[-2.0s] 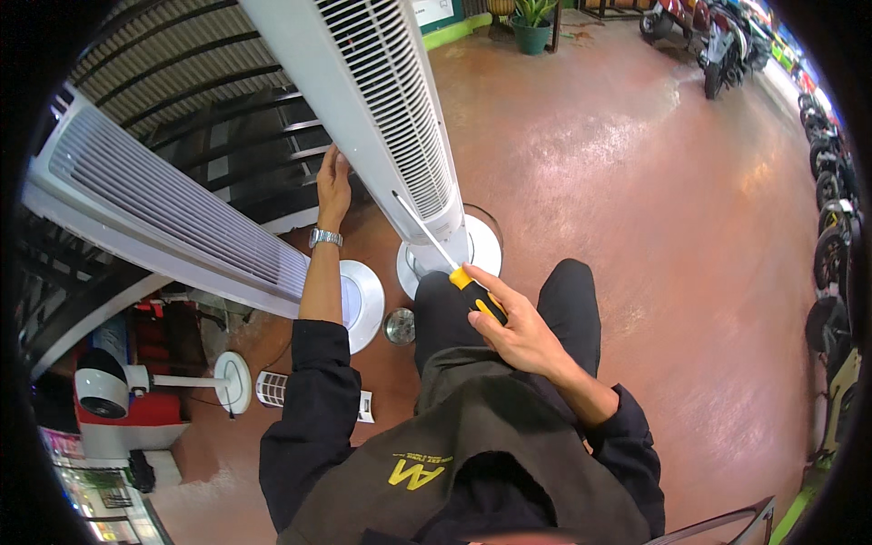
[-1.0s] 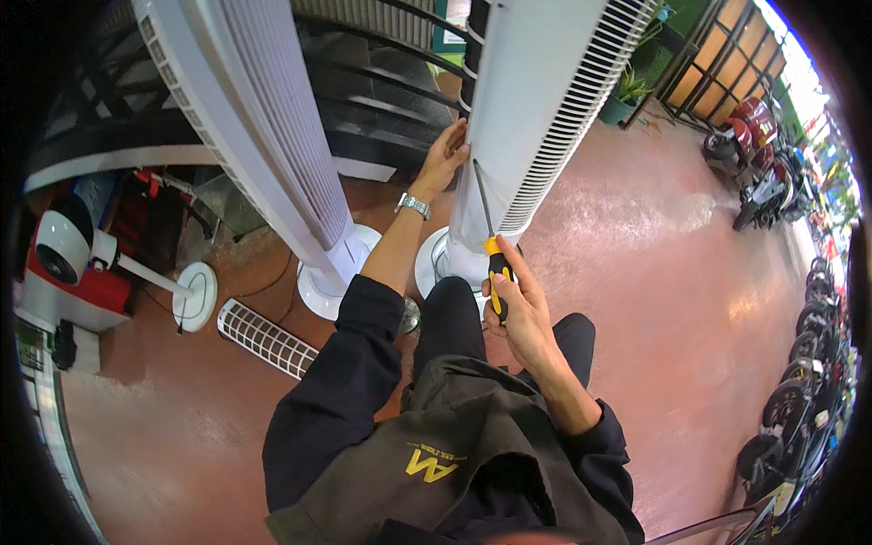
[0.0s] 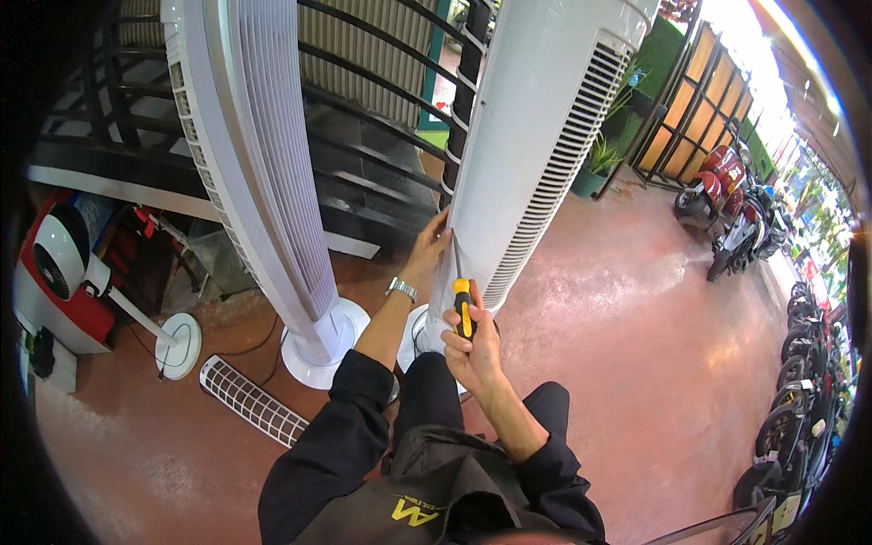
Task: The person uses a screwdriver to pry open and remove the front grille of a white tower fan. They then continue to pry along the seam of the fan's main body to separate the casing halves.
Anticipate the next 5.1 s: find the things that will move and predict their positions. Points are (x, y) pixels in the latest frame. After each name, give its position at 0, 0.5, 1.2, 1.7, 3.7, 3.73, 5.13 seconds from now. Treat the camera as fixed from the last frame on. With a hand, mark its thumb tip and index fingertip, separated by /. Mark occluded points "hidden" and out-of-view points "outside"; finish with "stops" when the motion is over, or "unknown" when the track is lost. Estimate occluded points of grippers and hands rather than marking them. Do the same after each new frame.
yellow and black screwdriver: (462, 287) (458, 281) (456, 281) (455, 291) (476, 321) (474, 319) (456, 279)
left hand: (452, 229)/(451, 208) (452, 221)/(450, 202) (453, 214)/(453, 197) (455, 217)/(454, 202) (455, 208)/(455, 188) (455, 208)/(455, 187) (450, 218)/(452, 197)
right hand: (469, 306)/(469, 280) (459, 301)/(459, 283) (443, 307)/(465, 280) (462, 316)/(465, 288) (482, 351)/(485, 317) (482, 348)/(484, 314) (462, 297)/(464, 276)

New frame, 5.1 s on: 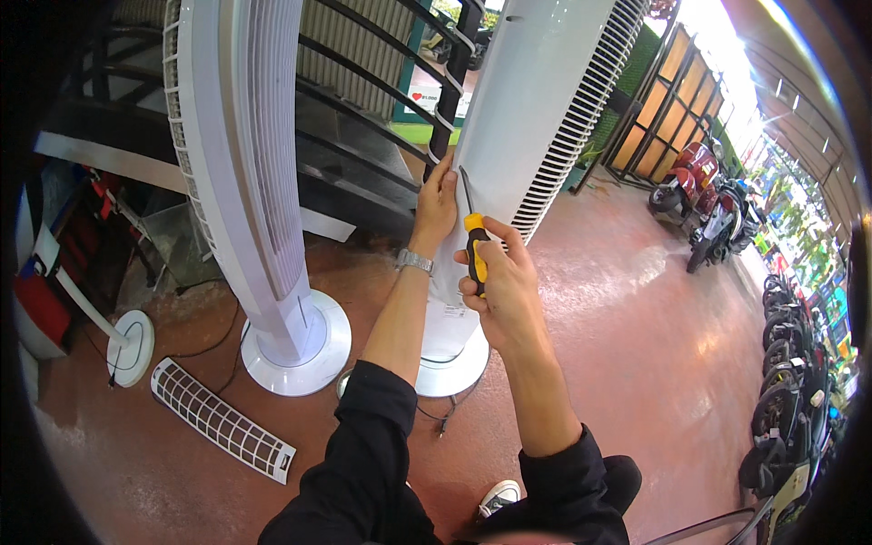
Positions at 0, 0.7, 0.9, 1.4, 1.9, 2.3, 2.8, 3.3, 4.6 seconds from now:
yellow and black screwdriver: (474, 223) (473, 221) (483, 216) (484, 219) (482, 220) (482, 217) (485, 217) (481, 219) (490, 236)
right hand: (484, 243)/(481, 223) (473, 250)/(485, 228) (478, 257)/(487, 229) (477, 251)/(489, 242) (482, 252)/(489, 233) (483, 253)/(488, 224) (479, 249)/(486, 235) (480, 260)/(476, 237) (490, 279)/(495, 264)

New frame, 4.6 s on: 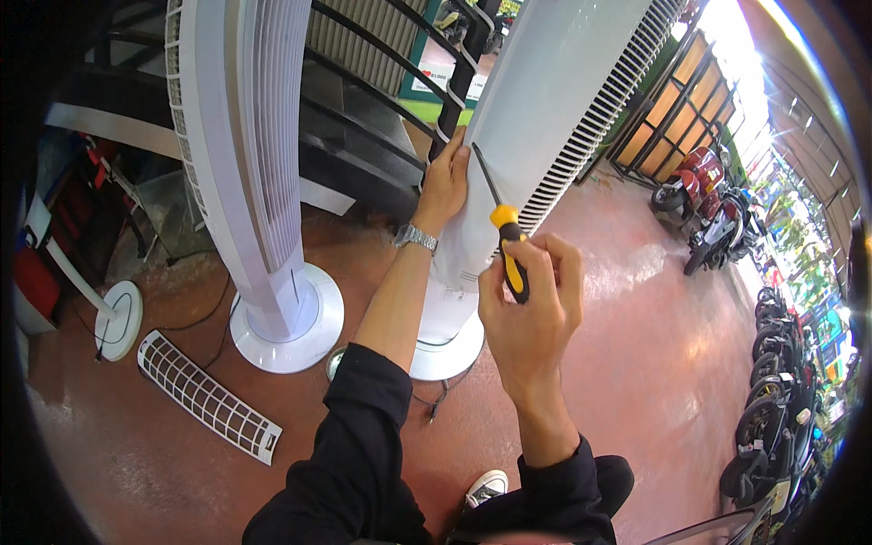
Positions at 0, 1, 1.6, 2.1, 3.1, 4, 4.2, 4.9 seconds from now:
yellow and black screwdriver: (504, 217) (506, 203) (519, 245) (521, 241) (504, 221) (489, 203) stops
right hand: (500, 263)/(509, 247) (500, 231)/(505, 224) (529, 278)/(552, 274) (539, 277)/(568, 272) (522, 255)/(546, 246) (493, 229)/(505, 231) (497, 228)/(503, 231) (502, 231)/(497, 224)

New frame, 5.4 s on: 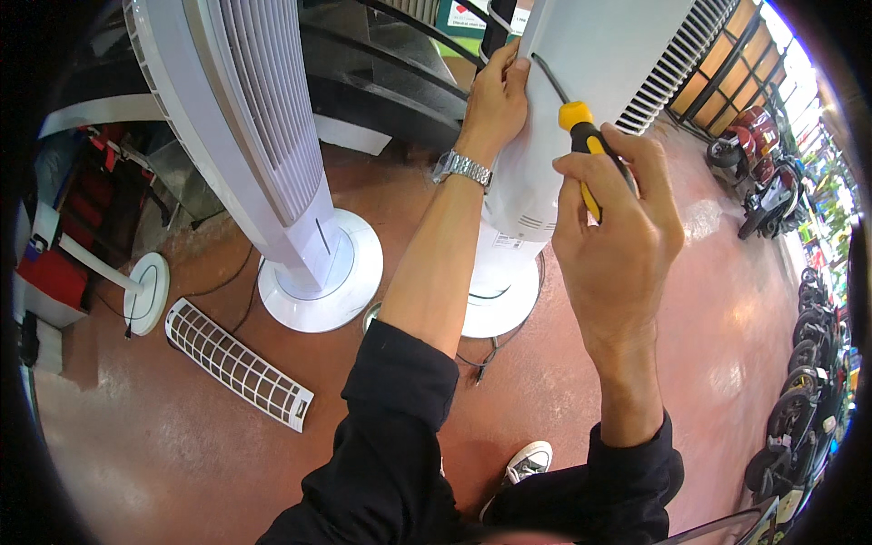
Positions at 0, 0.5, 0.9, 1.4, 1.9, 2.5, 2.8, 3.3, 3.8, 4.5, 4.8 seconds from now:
right hand: (576, 173)/(574, 161) (577, 187)/(571, 170) (579, 201)/(581, 191) (580, 211)/(573, 198) (560, 173)/(585, 140) (550, 196)/(558, 166) (573, 202)/(576, 181) (569, 191)/(591, 156) (571, 217)/(562, 194) (571, 216)/(556, 188) (580, 211)/(574, 154)

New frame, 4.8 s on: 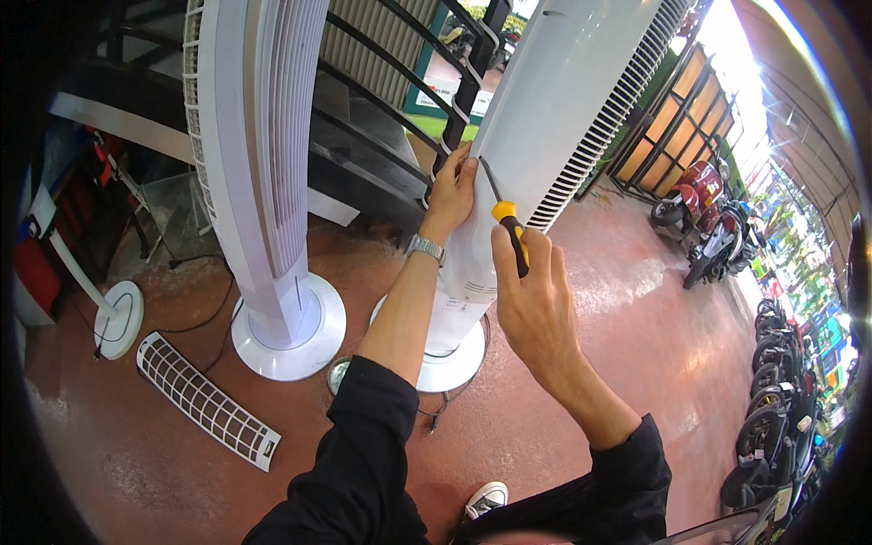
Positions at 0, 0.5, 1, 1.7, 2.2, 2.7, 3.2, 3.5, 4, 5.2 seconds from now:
yellow and black screwdriver: (504, 211) (502, 210) (504, 211) (501, 208) (505, 213) (505, 212) (505, 213) (504, 216) (506, 211) (514, 237)
right hand: (506, 273)/(500, 233) (504, 281)/(493, 243) (510, 274)/(502, 242) (506, 263)/(503, 237) (510, 273)/(507, 244) (505, 274)/(505, 244) (507, 269)/(511, 235) (503, 267)/(502, 242) (511, 264)/(508, 234) (515, 290)/(513, 278)

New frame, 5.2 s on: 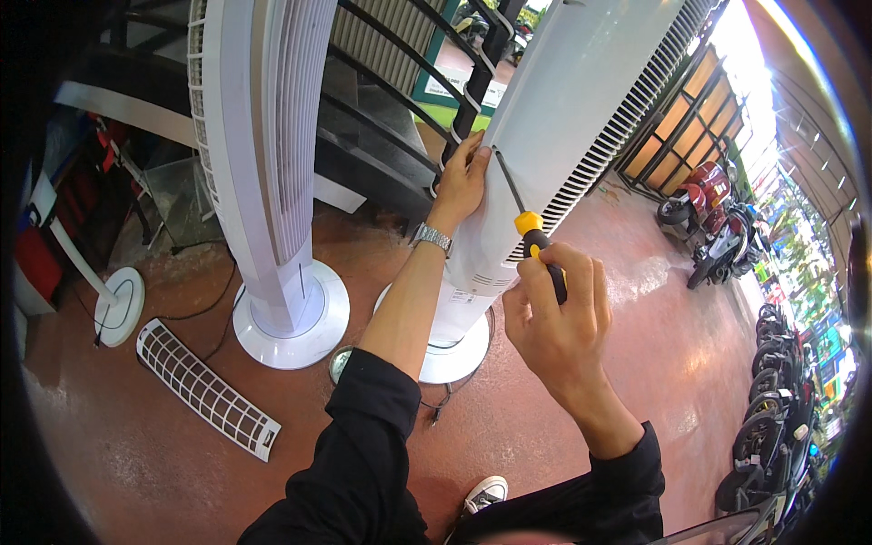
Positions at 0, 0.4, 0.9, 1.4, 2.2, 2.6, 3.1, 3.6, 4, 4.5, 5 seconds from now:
yellow and black screwdriver: (529, 223) (523, 198) stops
right hand: (528, 278)/(527, 266) (526, 248)/(530, 233) (527, 248)/(526, 222) (516, 248)/(523, 239) (515, 243)/(520, 229) (521, 254)/(527, 220) (523, 266)/(521, 234) (520, 258)/(524, 224) (521, 260)/(520, 233) (525, 255)/(526, 228) (519, 257)/(522, 226)

